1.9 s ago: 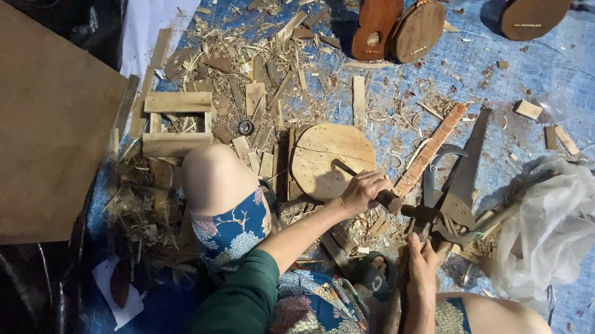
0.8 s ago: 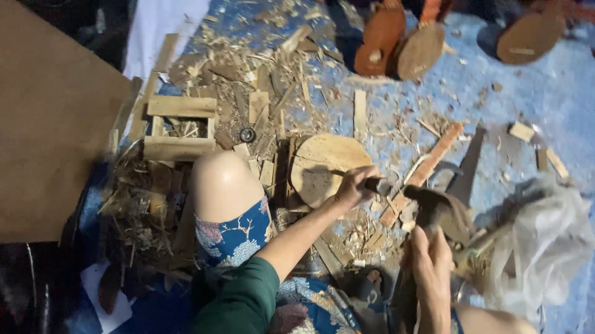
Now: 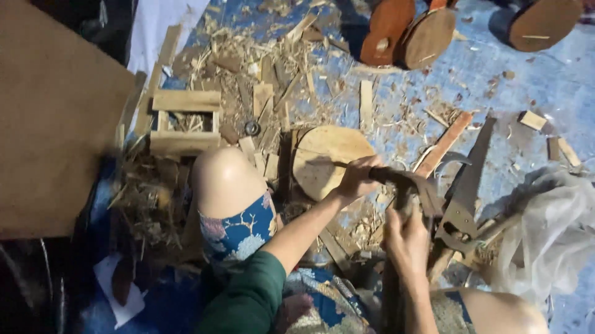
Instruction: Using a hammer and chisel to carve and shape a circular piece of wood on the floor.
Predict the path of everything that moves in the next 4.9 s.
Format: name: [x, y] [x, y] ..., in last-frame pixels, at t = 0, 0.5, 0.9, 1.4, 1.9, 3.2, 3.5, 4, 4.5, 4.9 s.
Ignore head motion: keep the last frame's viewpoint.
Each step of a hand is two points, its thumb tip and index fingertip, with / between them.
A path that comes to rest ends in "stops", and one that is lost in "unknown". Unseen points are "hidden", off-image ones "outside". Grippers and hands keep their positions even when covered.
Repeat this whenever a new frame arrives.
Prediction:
wood-handled chisel: [363, 171] [357, 200] [363, 172] [339, 150] [366, 193] [368, 184] [360, 163] [352, 159] [350, 159] [357, 161]
claw hammer with long wooden handle: [405, 215] [446, 235] [438, 228] [431, 226] [425, 227] [420, 225] [425, 223] [434, 206] [410, 198] [413, 208]
left hand: [386, 173]/[376, 174] [379, 211]/[376, 214] [385, 174]/[379, 179] [357, 141]/[353, 144] [378, 195]/[385, 202] [392, 183]/[385, 190] [388, 164]/[377, 165] [374, 156]/[370, 157] [369, 160]/[367, 154] [379, 159]/[368, 161]
right hand: [404, 221]/[409, 215] [445, 227]/[440, 233] [437, 223]/[431, 230] [427, 218]/[424, 227] [421, 220]/[417, 228] [412, 217]/[410, 228] [418, 216]/[412, 222] [414, 193]/[411, 200] [397, 197]/[399, 197] [403, 205]/[401, 214]

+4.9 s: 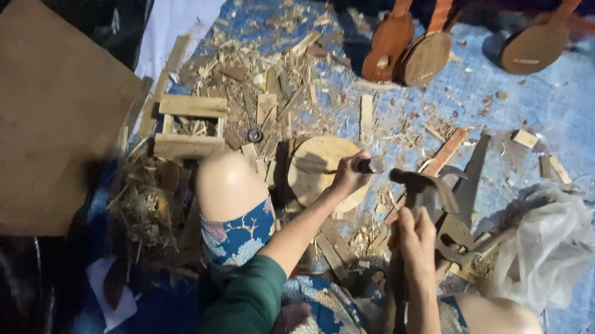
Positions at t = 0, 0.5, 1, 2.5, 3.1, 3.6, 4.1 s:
wood-handled chisel: [357, 167] [358, 204] [364, 195] [339, 165] [345, 205] [315, 138] [309, 147]
claw hammer with long wooden handle: [413, 214] [430, 235] [419, 231] [389, 196] [430, 236] [421, 230] [413, 228]
left hand: [379, 165]/[368, 168] [383, 216]/[378, 218] [393, 198]/[380, 201] [363, 157]/[361, 163] [362, 213]/[360, 219] [332, 129]/[319, 117] [318, 132]/[312, 130]
right hand: [403, 211]/[400, 220] [428, 228]/[424, 234] [414, 224]/[410, 232] [374, 195]/[379, 198] [430, 228]/[424, 234] [419, 224]/[414, 231] [409, 221]/[405, 230]

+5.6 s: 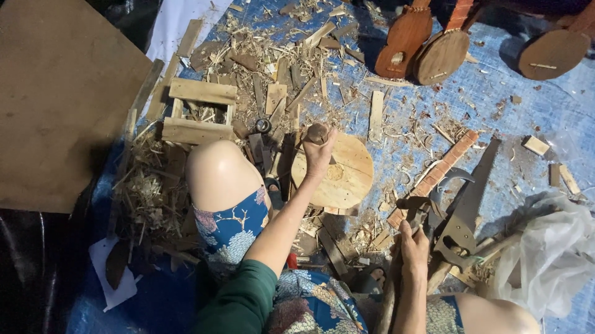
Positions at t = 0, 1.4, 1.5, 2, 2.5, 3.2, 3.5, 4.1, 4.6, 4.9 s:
wood-handled chisel: [322, 145] [343, 152] [346, 153] [341, 133] [310, 132] [319, 136] [310, 139] [314, 137] stops
claw hammer with long wooden handle: [412, 229] [393, 170] [407, 178] [416, 217] [412, 244] [404, 240] [401, 240] [398, 240] stops
left hand: [335, 131]/[331, 132] [362, 146]/[356, 142] [364, 147]/[360, 142] [357, 124]/[353, 118] [310, 111]/[303, 106] [330, 124]/[321, 123] [313, 127]/[303, 118] [319, 113]/[319, 122] [322, 117]/[321, 125] [329, 119]/[326, 124]
right hand: [405, 223]/[401, 231] [372, 167]/[385, 165] [382, 174]/[393, 168] [407, 214]/[405, 224] [405, 240]/[401, 246] [398, 237]/[395, 245] [396, 237]/[394, 247] [391, 236]/[390, 246] stops

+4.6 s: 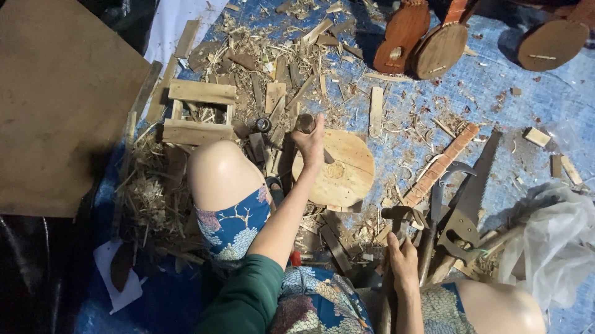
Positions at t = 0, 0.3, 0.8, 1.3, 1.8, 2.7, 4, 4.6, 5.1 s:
wood-handled chisel: [314, 138] [317, 138] [317, 140] [325, 147] [322, 151] [338, 152] [297, 146] [314, 147] [319, 149]
claw hammer with long wooden handle: [397, 238] [396, 237] [395, 238] [392, 233] [391, 231] [376, 177] [418, 231] [414, 229] [408, 227]
left hand: [321, 116]/[320, 124] [328, 118]/[325, 124] [329, 121]/[325, 126] [342, 132]/[336, 135] [334, 136]/[330, 138] [355, 144]/[348, 139] [293, 129]/[287, 127] [321, 131]/[320, 140] [329, 136]/[326, 148]
right hand: [391, 235]/[390, 243] [390, 235]/[389, 244] [388, 235]/[388, 244] [383, 229]/[383, 234] [383, 227]/[382, 235] [355, 170]/[365, 170] [412, 226]/[408, 233] [408, 224]/[404, 233] [402, 222]/[398, 231]

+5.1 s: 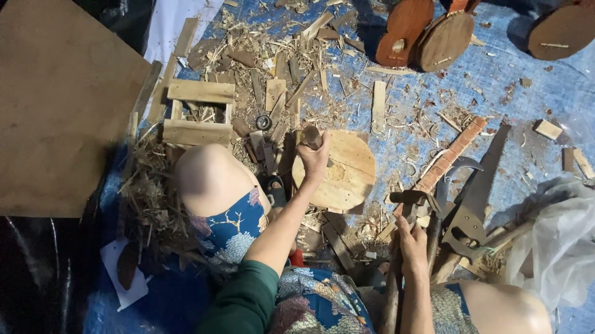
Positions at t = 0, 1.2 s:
wood-handled chisel: [316, 147] [343, 151]
claw hammer with long wooden handle: [408, 224] [392, 169]
left hand: [326, 133]/[323, 145] [363, 145]/[356, 147]
right hand: [402, 219]/[398, 228] [375, 167]/[385, 170]

